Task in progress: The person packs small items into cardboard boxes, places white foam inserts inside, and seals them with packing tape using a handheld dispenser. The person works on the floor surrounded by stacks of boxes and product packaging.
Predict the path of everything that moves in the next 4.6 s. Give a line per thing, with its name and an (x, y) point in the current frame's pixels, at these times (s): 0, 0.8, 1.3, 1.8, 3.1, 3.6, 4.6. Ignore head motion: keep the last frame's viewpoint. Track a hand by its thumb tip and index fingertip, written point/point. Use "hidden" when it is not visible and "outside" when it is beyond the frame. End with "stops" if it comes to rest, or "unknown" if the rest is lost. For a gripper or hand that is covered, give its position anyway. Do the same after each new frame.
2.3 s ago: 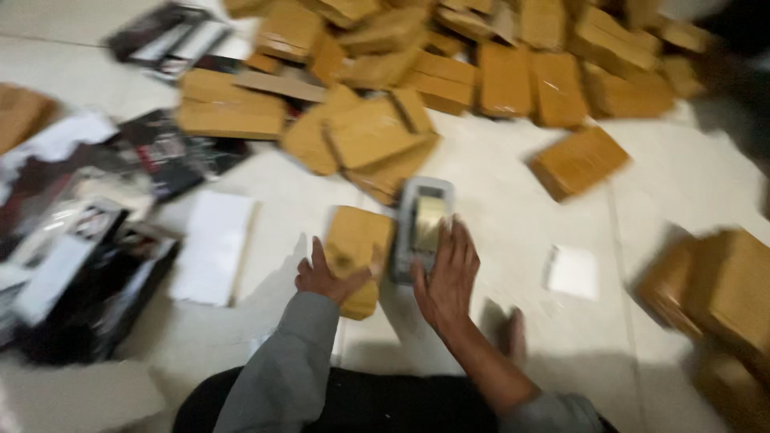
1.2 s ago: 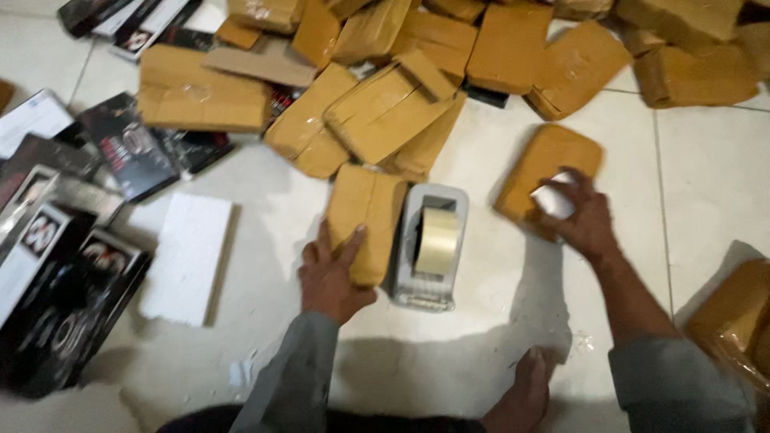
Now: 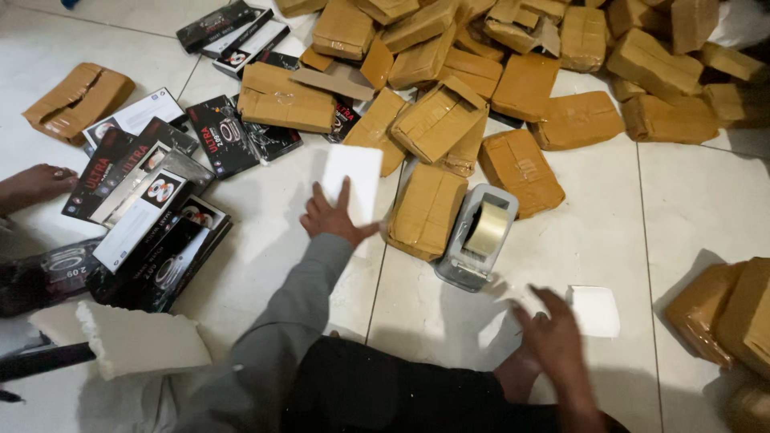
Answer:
tan cardboard box: (426, 212) (408, 220) (406, 216) (406, 216) (404, 223) stops
long white foam slab: (351, 186) (340, 229) stops
left hand: (377, 230)/(345, 181) (386, 295)/(404, 253) (348, 303)/(352, 258) (379, 278)/(384, 228) (430, 263)/(406, 226) (426, 254)/(403, 223) (423, 252)/(403, 224)
right hand: (512, 307)/(532, 287) (467, 281)/(488, 236) (470, 327)/(501, 276) (456, 286)/(485, 246) (499, 256)/(500, 235) stops

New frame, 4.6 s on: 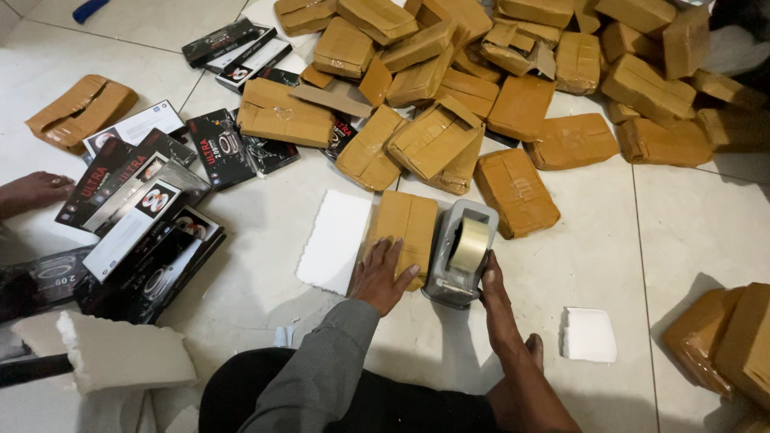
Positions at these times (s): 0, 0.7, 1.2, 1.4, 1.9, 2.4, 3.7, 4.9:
tan cardboard box: (402, 239) (402, 238) (403, 236) (403, 239) (399, 244) (398, 245) (403, 241) (424, 232)
gray tape dispenser: (462, 253) (460, 253) (460, 252) (460, 253) (453, 259) (453, 259) (475, 225) (475, 225)
left hand: (416, 267)/(397, 239) (415, 267)/(395, 242) (392, 285)/(409, 254) (380, 282)/(403, 261) (384, 288)/(406, 267) (400, 285)/(402, 269) (416, 258)/(393, 206) (432, 248)/(379, 211)
right hand: (492, 272)/(489, 251) (492, 272)/(487, 248) (472, 275)/(484, 253) (466, 287)/(483, 253) (460, 293)/(479, 263) (458, 292)/(480, 261) (444, 263)/(480, 217) (440, 266)/(459, 228)

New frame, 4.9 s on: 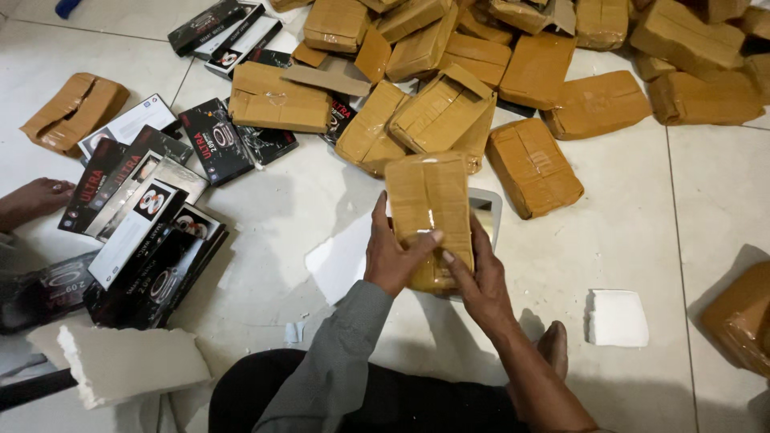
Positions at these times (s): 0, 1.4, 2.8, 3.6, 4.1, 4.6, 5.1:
tan cardboard box: (428, 219) (456, 251) (448, 237) (440, 221) (454, 242) (445, 245) (431, 220)
left hand: (438, 236)/(381, 197) (435, 245)/(439, 212) (432, 234)/(443, 220) (407, 214)/(396, 201) (455, 283)/(463, 248) (441, 232)/(431, 232) (450, 268)/(470, 231)
right hand: (447, 255)/(468, 212) (453, 250)/(480, 204) (414, 290)/(465, 226) (448, 260)/(445, 244) (478, 264)/(471, 254) (458, 255)/(445, 237) (459, 255)/(496, 215)

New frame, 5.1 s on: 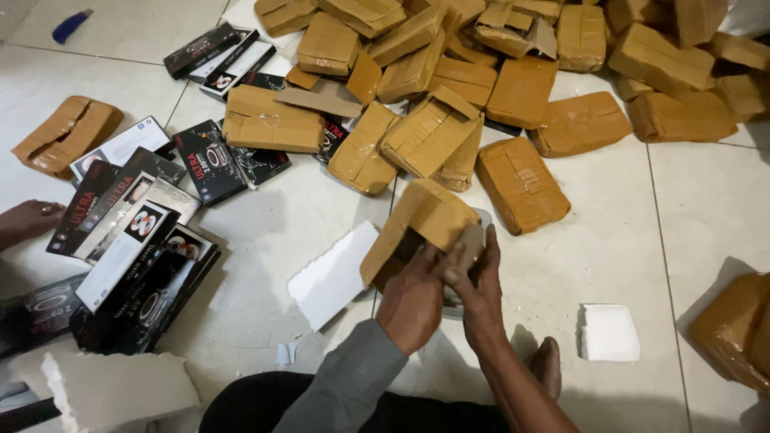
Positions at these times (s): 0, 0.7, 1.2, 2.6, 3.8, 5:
tan cardboard box: (423, 238) (444, 234) (442, 263) (452, 255) (419, 257) (402, 252)
long white foam slab: (333, 275) (333, 275) (333, 275) (358, 261) (424, 346) (409, 245)
left hand: (443, 285)/(462, 248) (386, 238)/(386, 232) (394, 240)/(391, 222) (375, 253)/(365, 216) outside/(398, 329) (441, 289)/(393, 240)
right hand: (451, 272)/(487, 232) (482, 258)/(529, 210) (496, 263)/(513, 223) (494, 271)/(525, 253) (470, 279)/(475, 282) (429, 216)/(430, 190)

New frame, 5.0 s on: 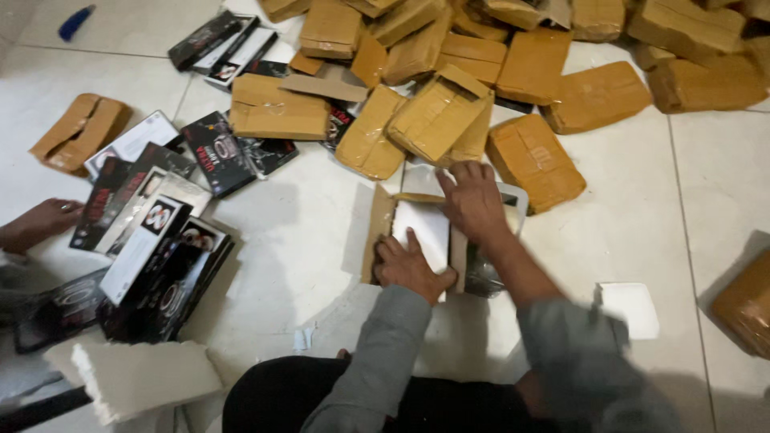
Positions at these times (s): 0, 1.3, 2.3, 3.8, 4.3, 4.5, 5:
tan cardboard box: (415, 241) (423, 238) (427, 253) (420, 270) (422, 267) (421, 262) (415, 286)
long white foam slab: (421, 235) (445, 252) (449, 271) (440, 274) (428, 279) (429, 274) (417, 288)
left hand: (456, 277)/(405, 229) (455, 248)/(412, 237) (423, 301)/(432, 272) (422, 269)/(431, 232) (420, 305)/(436, 235) (414, 293)/(436, 241) (373, 264)/(368, 241)
right hand: (442, 203)/(442, 176) (432, 296)/(444, 273) (446, 314)/(436, 304) (441, 324)/(451, 290) (442, 315)/(446, 295) (437, 330)/(446, 304) (430, 325)/(451, 279)

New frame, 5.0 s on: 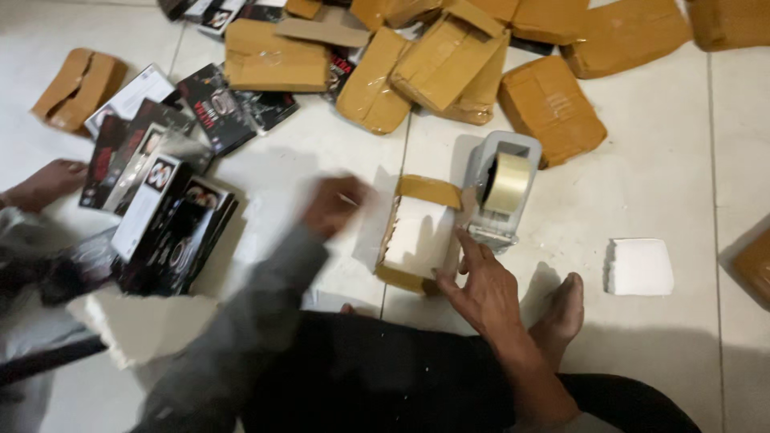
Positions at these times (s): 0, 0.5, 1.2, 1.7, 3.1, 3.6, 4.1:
tan cardboard box: (421, 235) (418, 231) (415, 225) (426, 203) (431, 194) (425, 193) (424, 194)
black and white Ultra watch package: (148, 206) (175, 178) (347, 195) (346, 196) (335, 184) stops
left hand: (380, 212)/(375, 188) (222, 199)/(170, 169) (360, 187)/(363, 195) (327, 181)/(319, 167) (394, 240)/(390, 238) (401, 236)/(398, 223) (397, 239)/(389, 233)
right hand: (436, 274)/(460, 228) (444, 251)/(456, 218) (437, 264)/(422, 242) (449, 251)/(438, 244) (434, 232)/(424, 211) (433, 213)/(433, 184) (490, 196)/(526, 161)

